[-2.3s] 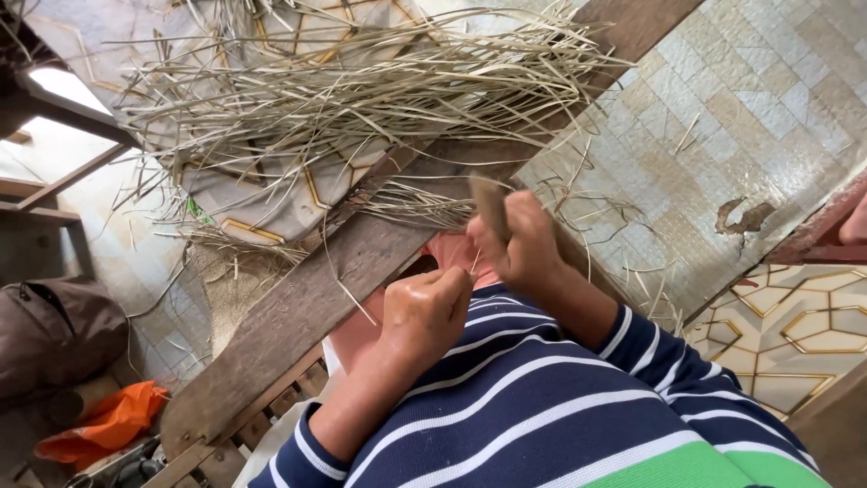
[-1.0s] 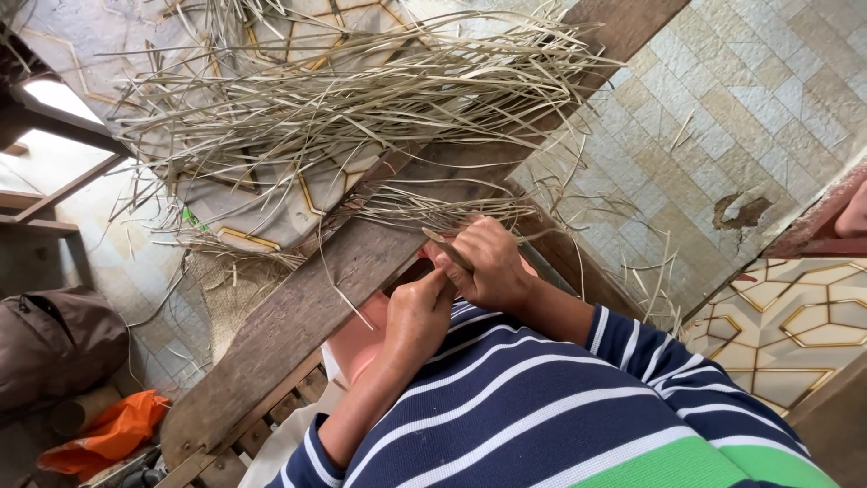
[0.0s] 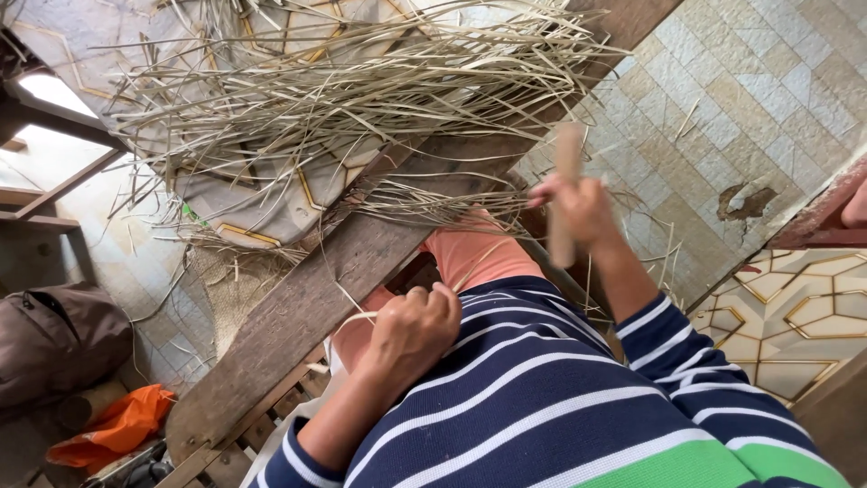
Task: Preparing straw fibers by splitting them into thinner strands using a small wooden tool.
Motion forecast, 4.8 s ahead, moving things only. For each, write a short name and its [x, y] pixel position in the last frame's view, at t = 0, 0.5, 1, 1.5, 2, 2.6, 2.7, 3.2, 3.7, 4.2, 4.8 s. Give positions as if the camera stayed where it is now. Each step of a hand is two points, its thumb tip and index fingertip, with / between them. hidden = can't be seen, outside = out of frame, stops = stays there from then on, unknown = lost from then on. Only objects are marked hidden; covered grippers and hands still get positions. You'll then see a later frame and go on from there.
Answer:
small flat wooden tool: [565, 194] [559, 185] [473, 235] [530, 168] [456, 221] [511, 184] [537, 174] [523, 209] [522, 187] [461, 236] [461, 237]
long straw strand: [467, 271] [496, 266] [456, 255] [487, 259] [453, 256] [470, 272] [479, 272] [480, 275] [491, 270] [472, 287] [448, 264]
left hand: [435, 311]/[441, 290] [450, 314]/[455, 296] [467, 262]/[450, 274] [452, 309]/[439, 330] [461, 274]/[455, 259] [445, 311]/[443, 311] [440, 322]/[439, 323] [447, 314]/[458, 295] [451, 330]/[455, 306] [452, 310]/[461, 292] [454, 275]/[442, 287]
right hand: [542, 186]/[529, 209] [535, 179]/[549, 207] [456, 247]/[453, 247] [516, 173]/[520, 195] [452, 229]/[470, 235] [495, 186]/[506, 209] [522, 173]/[528, 179] [507, 196]/[490, 220] [499, 207]/[522, 223] [456, 254]/[458, 282] [444, 253]/[460, 262]

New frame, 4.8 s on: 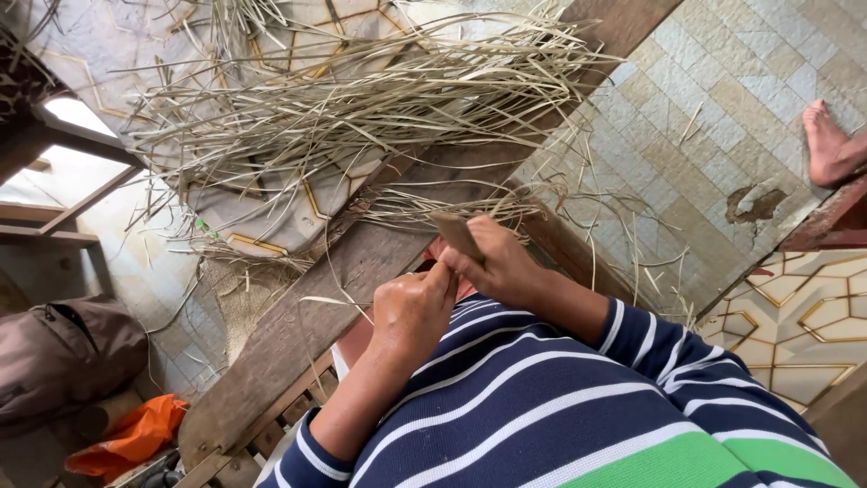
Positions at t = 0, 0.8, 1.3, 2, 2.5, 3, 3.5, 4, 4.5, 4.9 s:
small flat wooden tool: [461, 240] [464, 223] [659, 130] [473, 201] [498, 209] [610, 127] [532, 186] [465, 260] [611, 195] [474, 261]
long straw strand: [448, 267] [462, 261] [501, 239] [478, 274] [471, 256] [527, 234] [484, 247] [454, 263] [454, 220] [460, 264]
left hand: [454, 277]/[442, 289] [468, 275]/[464, 271] [427, 332]/[424, 342] [447, 311]/[457, 290] [458, 278]/[447, 286] [459, 296]/[445, 314] [456, 273]/[443, 281] [456, 272]/[445, 278] [426, 266]/[431, 270] [469, 273]/[458, 279]
right hand: [444, 256]/[461, 264] [456, 234]/[474, 235] [632, 133]/[627, 137] [468, 225]/[498, 241] [485, 223]/[474, 229] [594, 129]/[592, 152] [519, 192]/[516, 199] [461, 255]/[448, 231] [588, 208]/[584, 194] [460, 272]/[459, 251]

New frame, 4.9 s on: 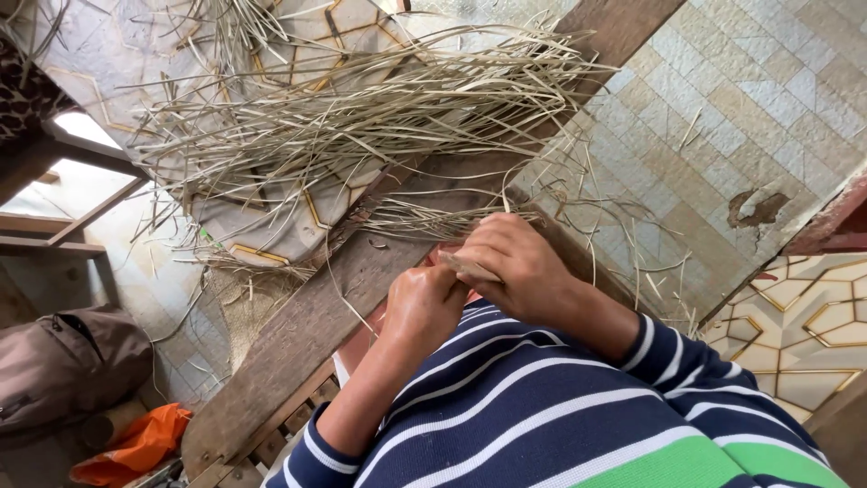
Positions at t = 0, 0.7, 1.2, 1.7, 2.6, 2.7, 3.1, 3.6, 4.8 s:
small flat wooden tool: [471, 268] [540, 154] [672, 136] [536, 148] [623, 117] [657, 112] [694, 164] [591, 180] [557, 276]
long straw strand: [458, 271] [483, 253] [503, 215] [472, 234] [462, 227] [450, 224] [324, 284] [446, 195] [409, 289]
left hand: [468, 281]/[458, 287] [460, 296]/[447, 313] [372, 296]/[365, 307] [426, 287]/[415, 299] [348, 298]/[352, 309] [297, 292]/[302, 306] [199, 327]/[208, 312] [428, 286]/[434, 278] [244, 273]/[258, 266]
right hand: [458, 279]/[456, 259] [510, 163]/[526, 175] [645, 139]/[644, 156] [510, 165]/[508, 182] [599, 126]/[588, 141] [632, 119]/[621, 134] [667, 172]/[669, 192] [548, 198]/[547, 193] [536, 303]/[539, 307]

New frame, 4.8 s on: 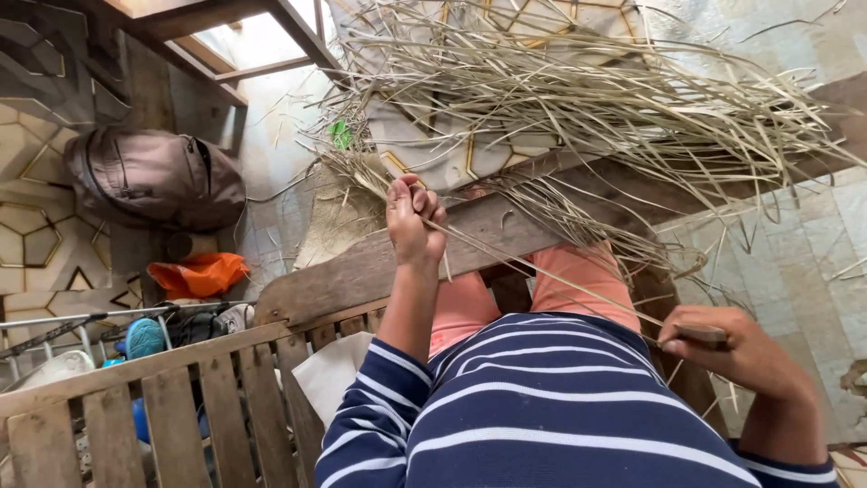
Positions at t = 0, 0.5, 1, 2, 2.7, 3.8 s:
small flat wooden tool: [702, 335] [754, 322] [754, 293] [855, 214] [726, 368] [567, 321]
long straw strand: [542, 271] [555, 266] [561, 246] hidden hidden hidden
small bundle of straw strands: [569, 217] [569, 217] [569, 217] [569, 217] [583, 257] [476, 291]
left hand: [398, 181]/[415, 181] [410, 174]/[422, 172] [410, 165]/[423, 160] [576, 221]/[593, 181] [580, 243]/[599, 238] [537, 318]/[533, 312]
right hand: [664, 348]/[661, 353] [710, 344]/[705, 347] [716, 302]/[707, 295] [809, 205]/[815, 196] [714, 378]/[717, 383] [570, 334]/[561, 309]

